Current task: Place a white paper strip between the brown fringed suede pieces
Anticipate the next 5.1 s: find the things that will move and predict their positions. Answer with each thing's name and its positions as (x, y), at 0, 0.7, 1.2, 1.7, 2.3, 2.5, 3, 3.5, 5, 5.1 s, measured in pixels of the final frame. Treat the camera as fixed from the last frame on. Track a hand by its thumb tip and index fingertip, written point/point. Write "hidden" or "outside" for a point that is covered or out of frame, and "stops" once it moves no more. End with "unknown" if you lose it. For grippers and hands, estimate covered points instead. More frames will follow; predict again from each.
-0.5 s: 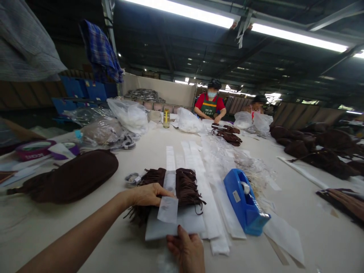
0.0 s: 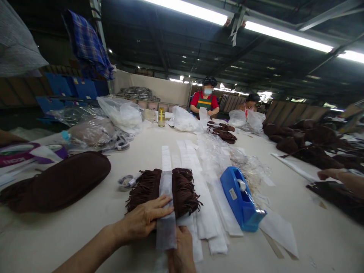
translucent white paper strip: (166, 202) (167, 194) (166, 193) (168, 197) (168, 191) (168, 194) (166, 195) (166, 196) (170, 202) (172, 200)
left hand: (154, 221)/(175, 210) (152, 226)/(171, 216) (154, 225)/(171, 215) (155, 225)/(172, 214) (161, 224)/(173, 213) (160, 224)/(171, 214) (157, 221)/(169, 214) (157, 222)/(168, 215) (152, 219)/(164, 200) (154, 219)/(166, 201)
right hand: (168, 219)/(170, 225) (171, 230)/(162, 227) (178, 226)/(168, 225) (174, 186)/(163, 188) (168, 208)/(158, 204) (172, 220)/(160, 216) (169, 224)/(165, 228) (165, 231)/(163, 235) unknown

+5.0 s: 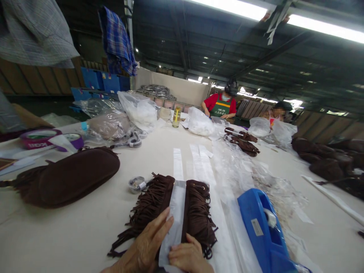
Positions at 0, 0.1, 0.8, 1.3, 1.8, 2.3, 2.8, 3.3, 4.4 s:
left hand: (155, 241)/(171, 221) (157, 242)/(173, 222) (159, 245)/(176, 241) (172, 260)/(177, 258) (173, 260)/(176, 257) (174, 256)/(178, 252) (174, 256)/(177, 253) (175, 253)/(179, 251) (168, 241)/(170, 220)

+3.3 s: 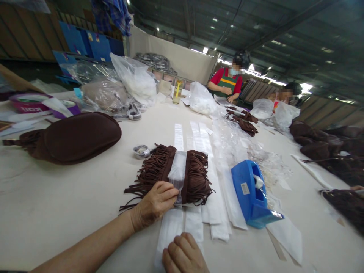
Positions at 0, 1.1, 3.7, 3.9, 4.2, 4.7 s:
left hand: (176, 202)/(180, 201) (170, 194)/(172, 178) (175, 193)/(183, 179) (172, 191)/(180, 180) stops
right hand: (168, 251)/(164, 258) (175, 174)/(176, 181) unknown

